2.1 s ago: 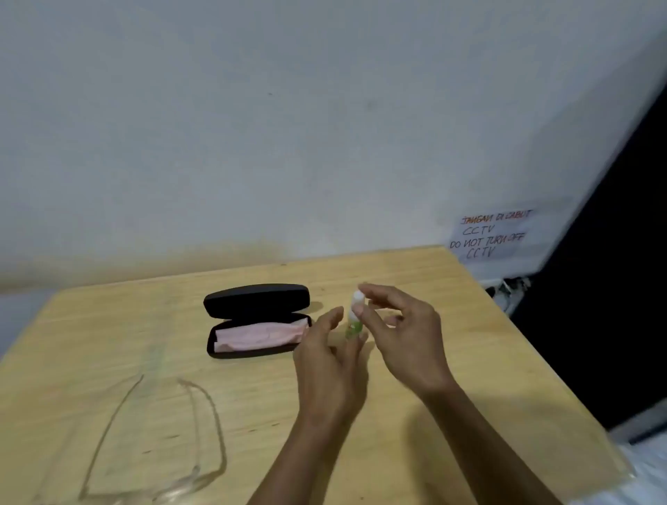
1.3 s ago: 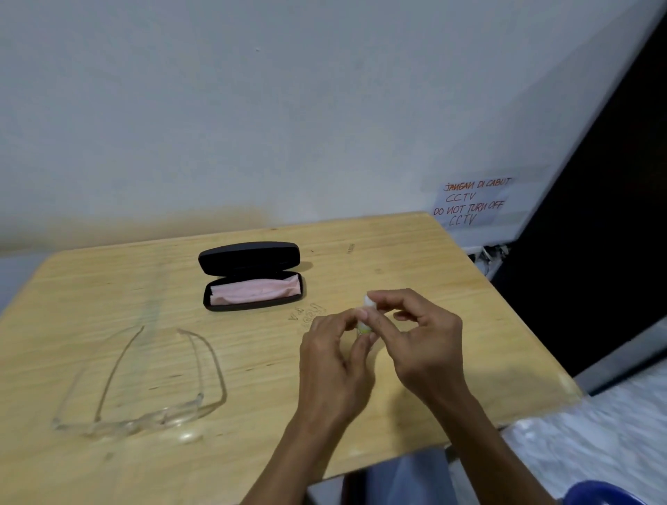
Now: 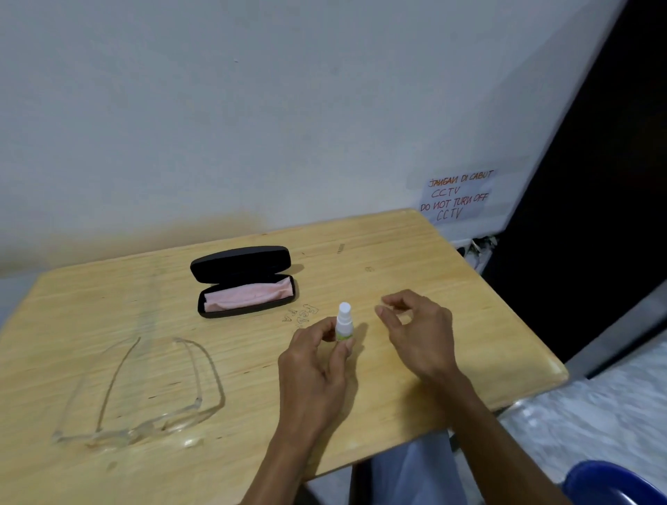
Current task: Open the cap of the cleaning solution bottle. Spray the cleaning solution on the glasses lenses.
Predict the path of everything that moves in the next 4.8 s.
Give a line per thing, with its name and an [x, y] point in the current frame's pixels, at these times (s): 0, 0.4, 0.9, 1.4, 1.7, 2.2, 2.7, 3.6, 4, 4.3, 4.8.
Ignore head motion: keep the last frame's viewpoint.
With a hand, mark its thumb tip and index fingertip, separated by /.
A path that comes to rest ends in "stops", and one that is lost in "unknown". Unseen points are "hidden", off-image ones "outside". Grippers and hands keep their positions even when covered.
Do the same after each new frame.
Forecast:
small spray bottle with green label: [344, 326] [342, 325] [337, 324] [321, 349] [308, 363] [312, 355] [303, 342] [235, 334] [235, 330] [239, 331] [215, 419]
clear-framed glasses: [135, 423] [135, 423] [135, 423] [135, 423] [133, 428] [128, 392] [181, 360] [171, 341] [168, 344] [170, 344] [133, 309]
left hand: [345, 343]/[345, 319] [345, 339]/[342, 320] [345, 338]/[344, 320] [159, 409]/[154, 388] [148, 428]/[148, 418] [141, 385]/[134, 396] [167, 354]/[184, 356] [166, 327]/[172, 340] [167, 328]/[172, 343] [169, 327]/[176, 342] [137, 293]/[126, 325]
right hand: [379, 308]/[382, 302] [375, 310]/[379, 302] [340, 320]/[341, 293] [330, 309]/[318, 293] [307, 321]/[287, 313] [302, 318]/[281, 297] [298, 301]/[275, 263] [210, 314]/[201, 274] [206, 309]/[200, 282] [209, 308]/[207, 283] [186, 401]/[164, 358]

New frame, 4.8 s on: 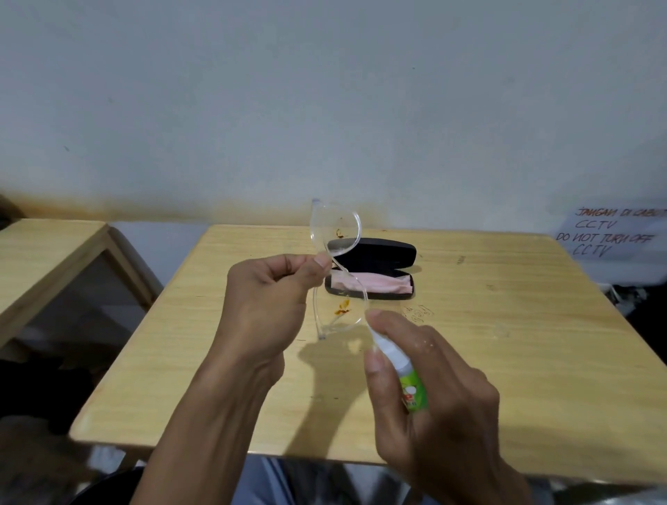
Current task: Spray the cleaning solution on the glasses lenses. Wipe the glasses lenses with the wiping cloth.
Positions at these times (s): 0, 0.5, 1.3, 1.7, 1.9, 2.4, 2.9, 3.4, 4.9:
small spray bottle with green label: [402, 373] [391, 353] [371, 306] [368, 301] [374, 290] [382, 269] [422, 294] [492, 288] [489, 286]
clear-framed glasses: [337, 266] [335, 262] [287, 257] [296, 259] [301, 262] [313, 270] [315, 291] [336, 309] [285, 270]
left hand: [329, 255]/[325, 278] [331, 249]/[327, 274] [277, 256]/[280, 264] [289, 256]/[292, 267] [294, 260]/[299, 267] [303, 268]/[307, 276] [308, 277]/[307, 287] [325, 297]/[325, 305] [278, 282]/[277, 276]
right hand: [373, 351]/[370, 310] [367, 325]/[365, 300] [352, 276]/[336, 269] [351, 271]/[339, 264] [359, 257]/[348, 247] [370, 230]/[362, 217] [429, 267]/[437, 245] [494, 274]/[506, 257] [395, 279]/[397, 278]

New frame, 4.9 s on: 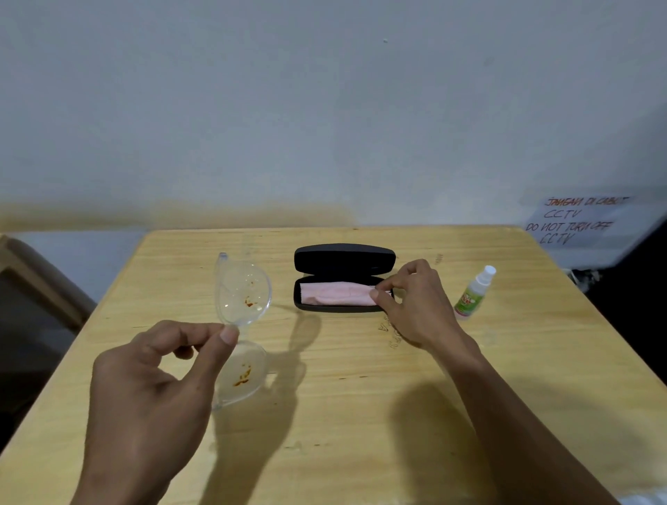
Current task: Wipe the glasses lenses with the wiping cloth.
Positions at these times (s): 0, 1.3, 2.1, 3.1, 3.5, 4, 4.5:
clear-framed glasses: [242, 333] [350, 372] [357, 381] [358, 373] [359, 368] [361, 364] [356, 362]
pink wiping cloth: [340, 294] [410, 366] [417, 377] [410, 374] [405, 370] [389, 356] [384, 354]
left hand: [234, 330]/[232, 319] [358, 347]/[351, 336] [367, 352]/[355, 355] [363, 347]/[357, 349] [357, 345]/[360, 365] [354, 345]/[355, 374] [350, 342]/[347, 372]
right hand: [374, 289]/[376, 286] [382, 295]/[366, 303] [363, 317]/[362, 306] [368, 324]/[371, 302] [370, 315]/[370, 297] [355, 300]/[368, 291] [349, 293]/[363, 286]

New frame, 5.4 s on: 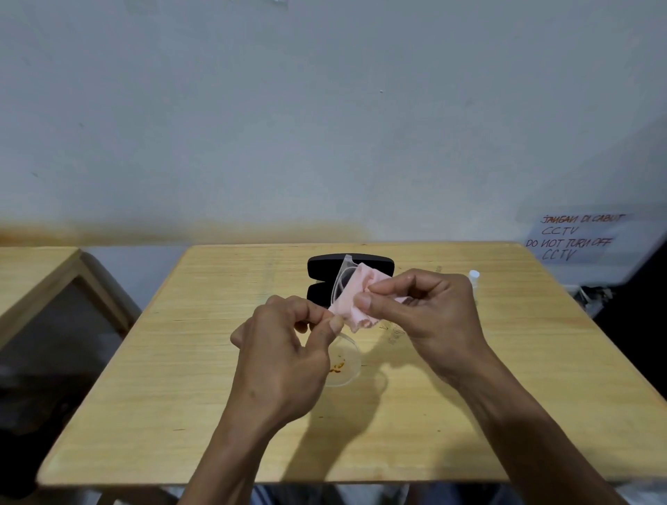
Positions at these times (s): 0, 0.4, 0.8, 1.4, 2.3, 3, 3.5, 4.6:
clear-framed glasses: [343, 327] [347, 324] [335, 324] [338, 326] [316, 276] [327, 276] [330, 271] [322, 274]
pink wiping cloth: [361, 295] [347, 281] [357, 293] [340, 280] [352, 310] [349, 312] [349, 304] [350, 310]
left hand: [350, 308]/[348, 306] [343, 311]/[342, 331] [340, 305]/[338, 311] [340, 303]/[336, 316] [309, 269]/[311, 282] [322, 270]/[324, 282] [326, 267]/[326, 281] [320, 269]/[322, 286]
right hand: [361, 302]/[371, 293] [339, 276]/[353, 271] [349, 300]/[362, 293] [330, 292]/[344, 284] [348, 317]/[356, 314] [343, 303]/[342, 294] [335, 301]/[343, 292] [343, 314]/[351, 300]

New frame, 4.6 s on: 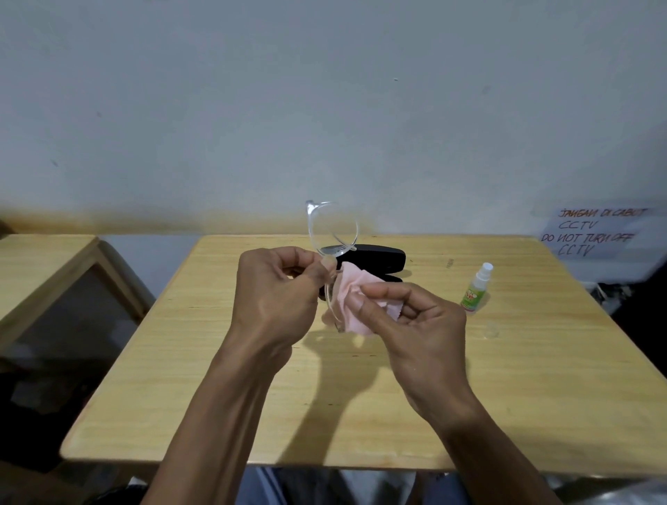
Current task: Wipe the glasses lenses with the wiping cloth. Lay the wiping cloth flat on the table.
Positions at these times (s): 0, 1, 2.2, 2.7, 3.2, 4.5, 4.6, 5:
clear-framed glasses: [335, 261] [345, 259] [338, 254] [340, 261] [337, 285] [261, 370] [260, 351] [260, 351]
pink wiping cloth: [362, 298] [355, 297] [363, 294] [363, 299] [395, 263] [424, 327] [423, 326] [399, 332]
left hand: [332, 257]/[334, 273] [337, 257]/[339, 268] [329, 248]/[327, 261] [331, 258]/[331, 272] [321, 268]/[321, 286] [262, 348]/[263, 343] [270, 353]/[264, 334] [392, 355]/[373, 334]
right hand: [354, 301]/[363, 288] [341, 311]/[353, 297] [348, 303]/[362, 293] [354, 307]/[362, 288] [397, 256]/[407, 250] [427, 322]/[434, 314] [423, 323]/[430, 315] [404, 333]/[405, 326]

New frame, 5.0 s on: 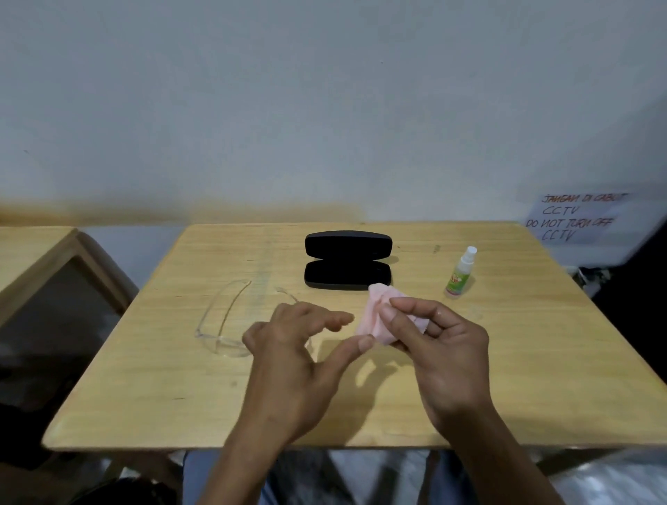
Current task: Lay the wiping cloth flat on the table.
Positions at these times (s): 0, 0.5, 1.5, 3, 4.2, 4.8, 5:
pink wiping cloth: [384, 314] [380, 336] [364, 326] [368, 338] [390, 315] [390, 301] [382, 292]
left hand: [376, 337]/[358, 317] [353, 306]/[355, 317] [362, 287]/[357, 315] [356, 270]/[362, 299] [336, 268]/[329, 281] [328, 257]/[324, 264] [326, 244]/[321, 254]
right hand: [388, 316]/[390, 309] [387, 328]/[384, 316] [369, 300]/[365, 304] [373, 307]/[374, 312] [445, 280]/[453, 266] [449, 265]/[448, 261] [441, 263]/[446, 259]

